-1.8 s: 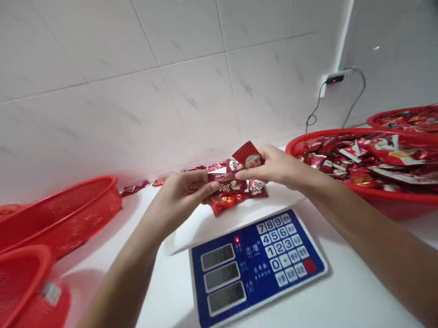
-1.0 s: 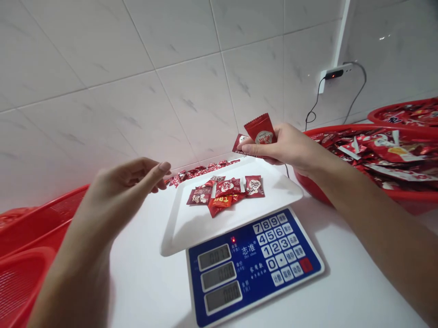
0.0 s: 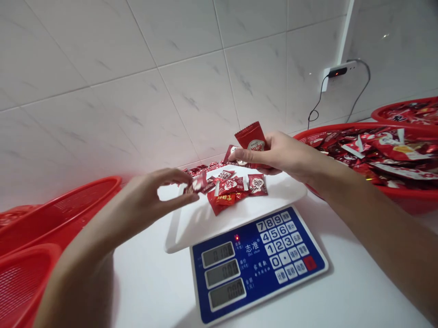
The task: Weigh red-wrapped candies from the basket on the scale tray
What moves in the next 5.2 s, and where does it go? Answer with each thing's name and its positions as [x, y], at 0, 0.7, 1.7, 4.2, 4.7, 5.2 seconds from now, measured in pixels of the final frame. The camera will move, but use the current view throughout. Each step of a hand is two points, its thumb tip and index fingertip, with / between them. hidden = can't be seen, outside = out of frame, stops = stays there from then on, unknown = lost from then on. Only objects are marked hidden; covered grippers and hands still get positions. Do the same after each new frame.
bunch of red candy packets: [251, 142] [323, 82] [298, 97] [250, 146] [247, 148] [243, 155]
dark red packet with gold lettering: [197, 185] [282, 85] [258, 107] [219, 189] stops
dark red packet with gold lettering: hidden hidden hidden [233, 160] [231, 164] [224, 175]
left hand: [201, 195]/[197, 189] [240, 180]/[225, 150] [247, 191]/[242, 185] unknown
right hand: [225, 159]/[239, 164] [285, 84]/[294, 93] [261, 108]/[266, 112] [238, 167]/[233, 162] [239, 172]/[234, 165] [227, 171]/[227, 168]

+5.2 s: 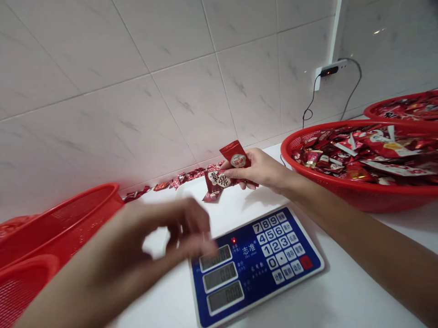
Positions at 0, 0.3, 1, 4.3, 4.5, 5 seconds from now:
dark red packet with gold lettering: [219, 179] [212, 189] [222, 195] stops
small red wrapped candy: hidden hidden hidden [151, 173] [163, 176] [202, 217]
left hand: [178, 213]/[178, 212] [218, 189]/[213, 187] [198, 190]/[219, 193] [171, 168]/[155, 155] [179, 172]/[166, 158] [203, 192]/[198, 180]
right hand: [221, 175]/[221, 172] [212, 188]/[215, 183] [232, 151]/[236, 157] [315, 174]/[310, 182] [318, 175]/[311, 177] [310, 135]/[316, 125]

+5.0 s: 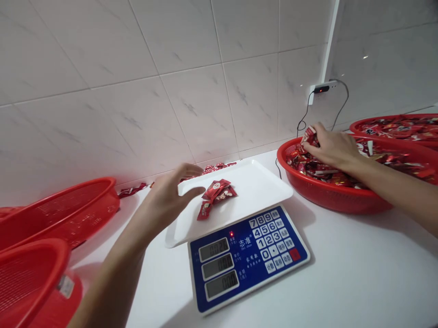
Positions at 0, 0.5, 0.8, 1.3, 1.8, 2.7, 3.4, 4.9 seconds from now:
long red and white wrapped candy: [309, 138] [306, 142] [300, 133] [191, 166] [202, 168] [215, 178] [229, 203] [229, 203]
handful of small red candies: hidden hidden hidden [226, 169] [232, 167] [238, 166] [248, 155] [235, 175]
right hand: [303, 144]/[308, 136] [300, 146]/[308, 139] [289, 138]/[295, 136] [196, 178]/[207, 184] [206, 169]/[213, 178] [221, 175]/[223, 175] [231, 136]/[233, 140] [218, 158]/[217, 169]

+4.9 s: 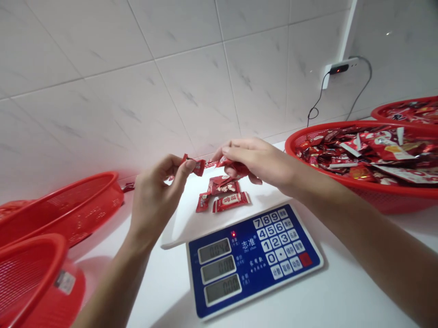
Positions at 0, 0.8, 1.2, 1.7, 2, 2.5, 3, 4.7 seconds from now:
handful of small red candies: [236, 169] [228, 165] [216, 168] [221, 173] [221, 165] [239, 163] [209, 169] hidden
small red wrapped candy: [195, 166] [209, 207] stops
left hand: [194, 161]/[192, 175] [200, 170]/[202, 171] [216, 181]/[214, 178] [213, 177]/[209, 170] [214, 173]/[208, 182] [210, 175]/[205, 184] [214, 175]/[212, 165] [175, 158]/[180, 154]
right hand: [217, 149]/[216, 163] [213, 150]/[212, 155] [198, 174]/[206, 169] [204, 170]/[211, 167] [209, 167]/[212, 160] [231, 155]/[226, 141] [211, 177]/[207, 130] [327, 170]/[308, 167]

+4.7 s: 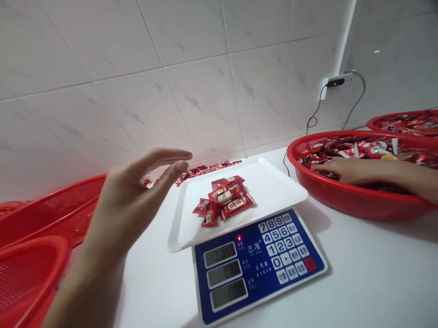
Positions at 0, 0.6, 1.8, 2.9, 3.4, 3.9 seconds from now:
small red wrapped candy: [202, 207] [202, 207] [193, 222] [190, 173] [258, 211] [336, 165]
left hand: [189, 163]/[192, 159] [193, 177]/[193, 178] [197, 206]/[199, 205] [202, 176]/[195, 166] [268, 220]/[273, 208] [259, 212]/[242, 175]
right hand: [327, 176]/[309, 173] [326, 175]/[311, 180] [323, 175]/[311, 179] [321, 174]/[313, 178] [249, 217]/[238, 211] [339, 159]/[334, 159]

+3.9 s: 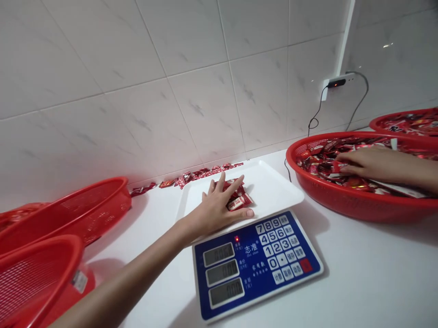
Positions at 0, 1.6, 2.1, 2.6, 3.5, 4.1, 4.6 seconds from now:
small red wrapped candy: [337, 168] hidden hidden [271, 162] [227, 179] [232, 199] [227, 199]

